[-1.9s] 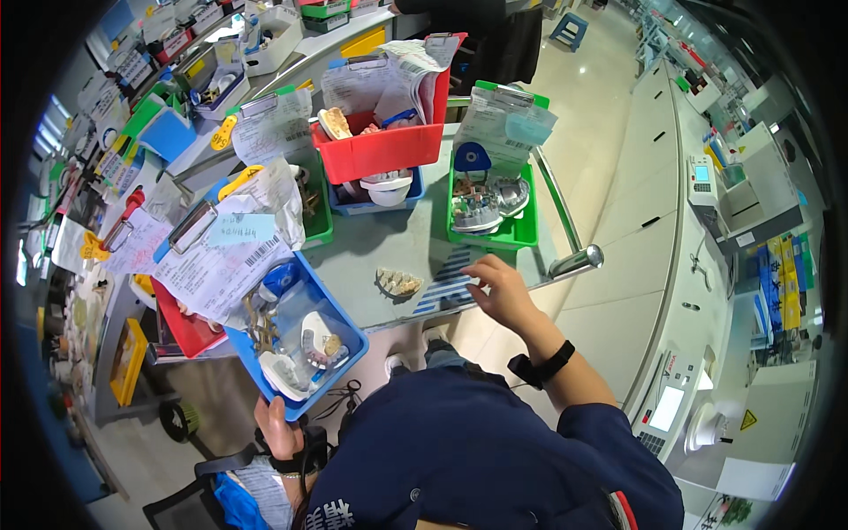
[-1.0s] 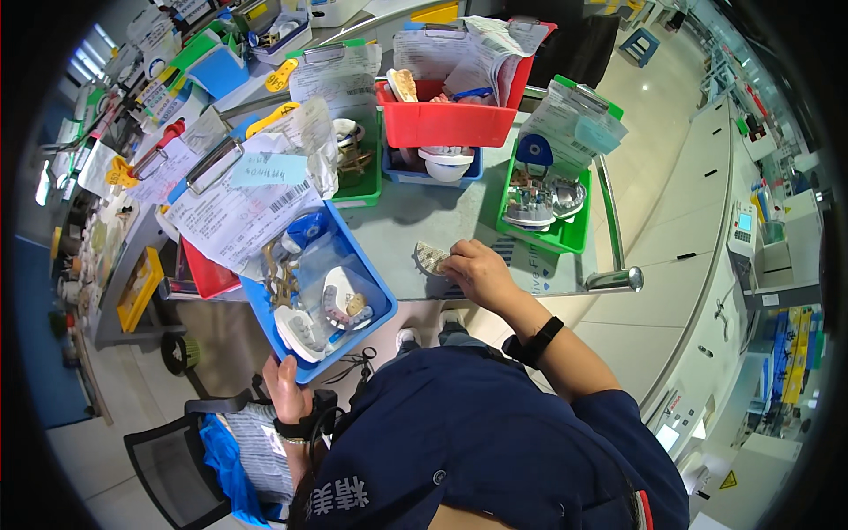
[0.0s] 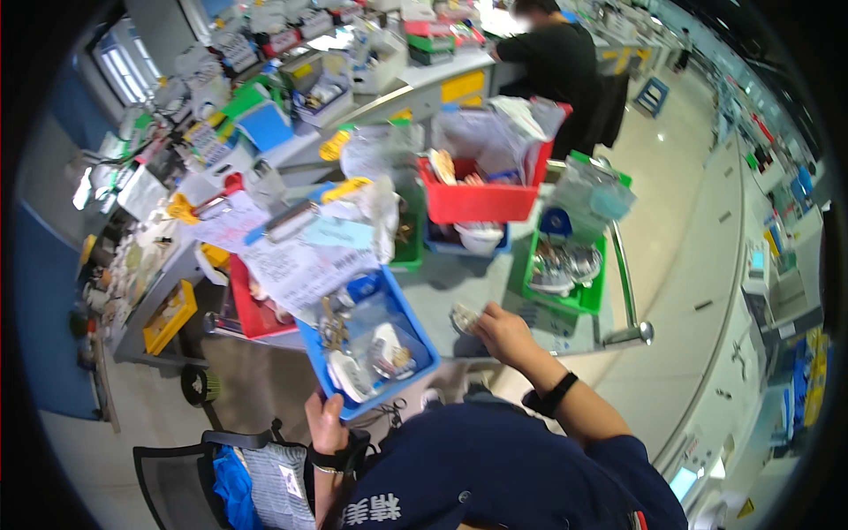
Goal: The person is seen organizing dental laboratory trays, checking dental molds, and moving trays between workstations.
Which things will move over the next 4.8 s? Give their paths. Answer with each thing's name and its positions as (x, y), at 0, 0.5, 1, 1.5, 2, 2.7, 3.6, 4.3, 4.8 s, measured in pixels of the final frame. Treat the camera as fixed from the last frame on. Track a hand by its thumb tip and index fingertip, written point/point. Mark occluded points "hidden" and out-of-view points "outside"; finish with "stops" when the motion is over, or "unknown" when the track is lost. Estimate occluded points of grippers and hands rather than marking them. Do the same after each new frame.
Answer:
blue tray with paperwork and dental molds: (367, 341) (368, 345) (369, 344) (367, 338) (368, 336) (362, 347) (358, 349) (385, 347) (411, 350)
small white firing tray with pins: (465, 318) (465, 321) (467, 322) (464, 321) (467, 324) (458, 316) (462, 318) (463, 320) (509, 323)
left hand: (337, 396)/(338, 377) (340, 395)/(340, 377) (332, 396)/(336, 373) (327, 397)/(330, 375) (329, 390)/(334, 370) (327, 403)/(328, 382) (326, 407)/(326, 383) (348, 402)/(352, 379) (376, 401)/(381, 386)
right hand: (479, 333)/(480, 330) (482, 331)/(482, 329) (486, 338)/(486, 328) (480, 332)/(483, 326) (584, 296)/(584, 294) (464, 314)/(469, 314) (462, 308)/(460, 299) (478, 318)/(481, 314) (508, 337)/(518, 316)

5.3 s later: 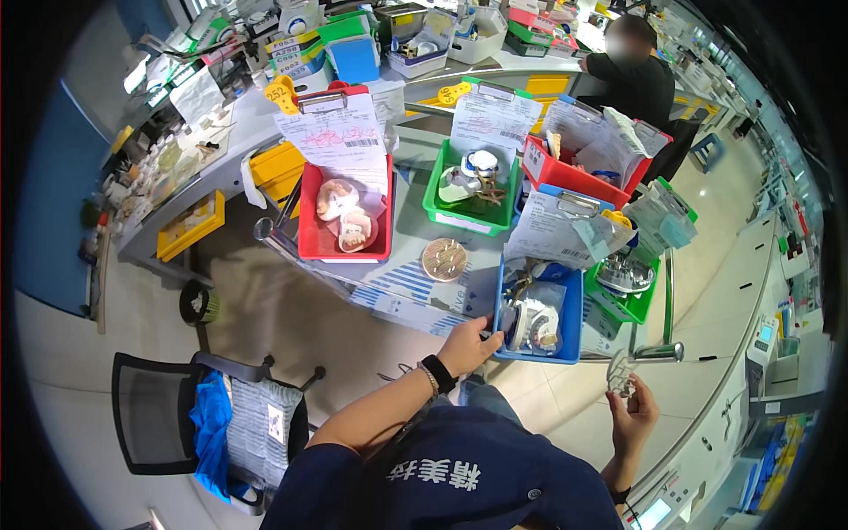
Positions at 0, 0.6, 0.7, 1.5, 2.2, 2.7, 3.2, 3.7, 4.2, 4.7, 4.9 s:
small white firing tray with pins: (619, 374) (533, 347) (526, 346) (187, 184) (245, 114) (237, 111) (243, 108) (243, 108) (243, 108) hidden hidden
round tan firing tray with pins: (444, 258) (443, 256) (443, 261) (186, 263) (213, 136) (220, 129) (224, 126) (224, 126) (224, 126) hidden hidden
metal rolling cart: (477, 272) (477, 272) (477, 272) (477, 272) (477, 272) (477, 272) (477, 272) (424, 217) (445, 225) (482, 140) (496, 78)
left hand: (502, 339)/(499, 328) (449, 279)/(428, 241) (453, 282)/(431, 245) (200, 271)/(177, 252) (221, 138)/(207, 136) (226, 132)/(216, 131) (228, 162)/(231, 149) (246, 141)/(232, 151) (338, 127)/(328, 133) (446, 98)/(437, 101) (478, 78)/(473, 81)
right hand: (611, 395)/(630, 377) (532, 382)/(549, 345) (526, 382)/(542, 344) (187, 199)/(194, 187) (241, 119)/(248, 111) (238, 110)/(243, 109) (227, 161)/(229, 150) (354, 113)/(358, 107) (379, 160)/(380, 170) (401, 138)/(403, 144) (439, 90)/(447, 89)

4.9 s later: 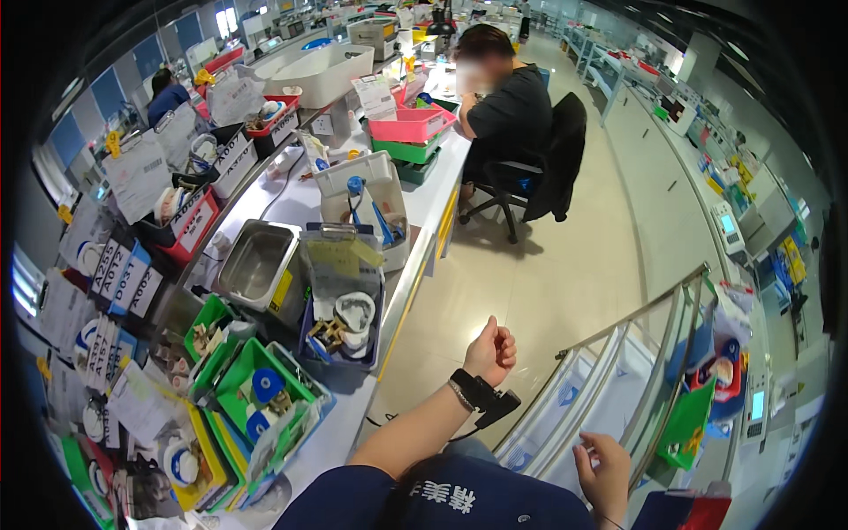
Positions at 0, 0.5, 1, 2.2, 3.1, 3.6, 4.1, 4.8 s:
small white tray with yellow sticky note and dental mold: (347, 172) (347, 172) (358, 186) (373, 157) (381, 158) (391, 155) (400, 145) (346, 40)
left hand: (492, 318)/(503, 335) (432, 231)/(443, 238) (421, 219)/(436, 221) (410, 247)/(424, 255) (412, 249)/(426, 257) (413, 206)/(422, 213) (415, 185)/(431, 191) (422, 272)/(427, 265)
right hand: (579, 451)/(584, 440) (465, 190)/(458, 181) (397, 183)/(391, 175) (415, 175)/(412, 152) (432, 176)/(429, 157) (439, 173)/(434, 152) (447, 157)/(440, 140) (368, 50)/(373, 38)

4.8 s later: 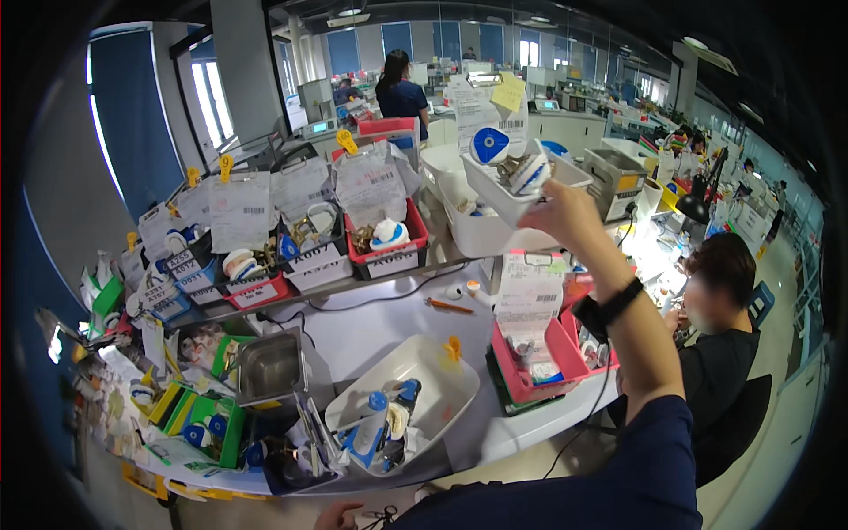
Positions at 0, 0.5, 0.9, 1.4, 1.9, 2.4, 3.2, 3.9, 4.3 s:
small white tray with yellow sticky note and dental mold: (523, 182) (482, 191) (479, 194) (471, 194) (487, 195) stops
left hand: (346, 508)/(364, 506) (336, 521)/(342, 511) (335, 501)/(347, 504) (407, 487)/(424, 492) (436, 487)/(446, 475) (440, 479)/(444, 470) (408, 473)/(418, 477) (368, 475)/(376, 491) (361, 480)/(381, 484)
right hand: (526, 226)/(547, 206) (470, 217)/(489, 204) (473, 217)/(490, 207) (484, 216)/(495, 199) (502, 241)/(508, 214) (511, 262)/(516, 239) (471, 456)/(460, 441) (442, 451)/(452, 445) (441, 462)/(450, 453)

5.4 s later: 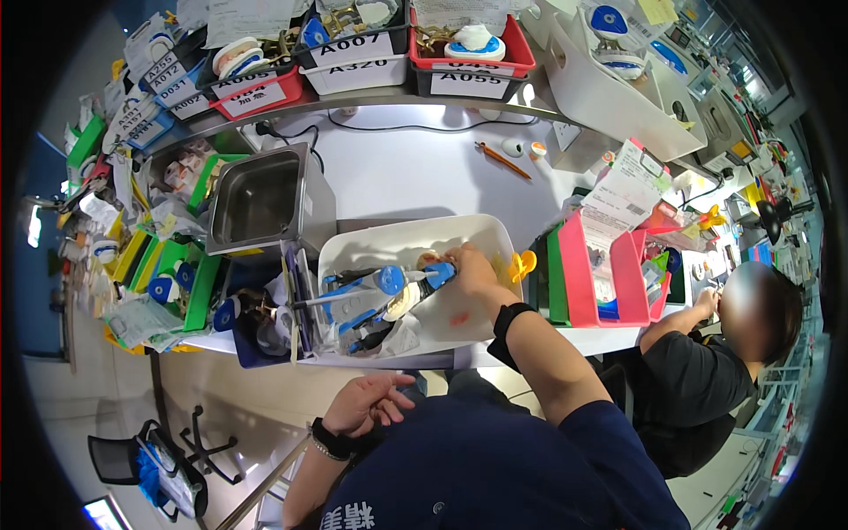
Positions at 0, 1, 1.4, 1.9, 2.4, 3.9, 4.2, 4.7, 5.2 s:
left hand: (384, 377)/(407, 380) (410, 370)/(428, 379) (396, 361)/(416, 371) (362, 359)/(388, 371) (311, 365)/(352, 364) (336, 425)/(346, 407) (283, 485)/(285, 468) (196, 465)/(198, 451) (125, 376)/(133, 364)
right hand: (453, 272)/(450, 254) (445, 258)/(455, 255) (445, 253)/(448, 249) (455, 258)/(466, 244) (460, 348)/(449, 369) (378, 385)/(382, 381) (307, 453)/(307, 445) (216, 447)/(215, 435) (157, 373)/(161, 361)

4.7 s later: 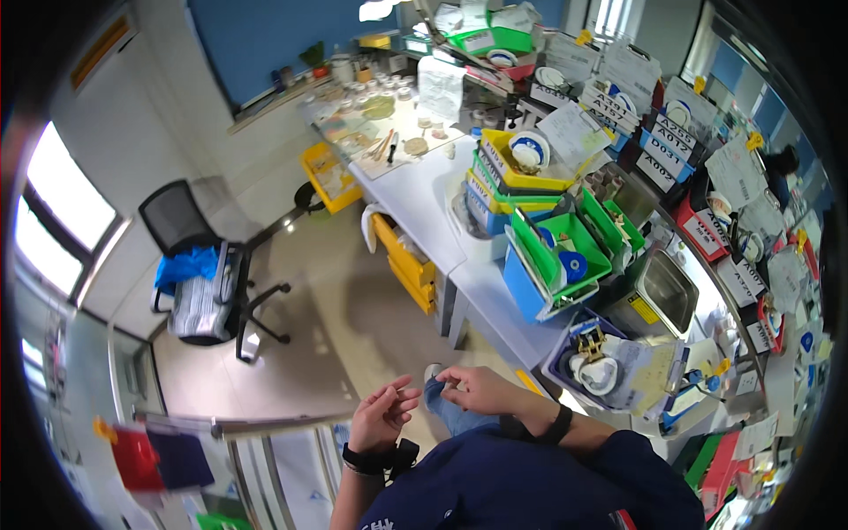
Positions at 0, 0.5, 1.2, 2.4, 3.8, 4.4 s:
left hand: (389, 389)/(405, 378) (373, 226)/(388, 229) (390, 187)/(410, 195) (371, 343)/(361, 372) (397, 281)/(399, 317) (385, 177)/(399, 181)
right hand: (444, 398)/(441, 384) (440, 277)/(447, 271) (379, 226)/(394, 229) (252, 415)/(247, 434) (313, 405)/(321, 408) (445, 225)/(463, 233)

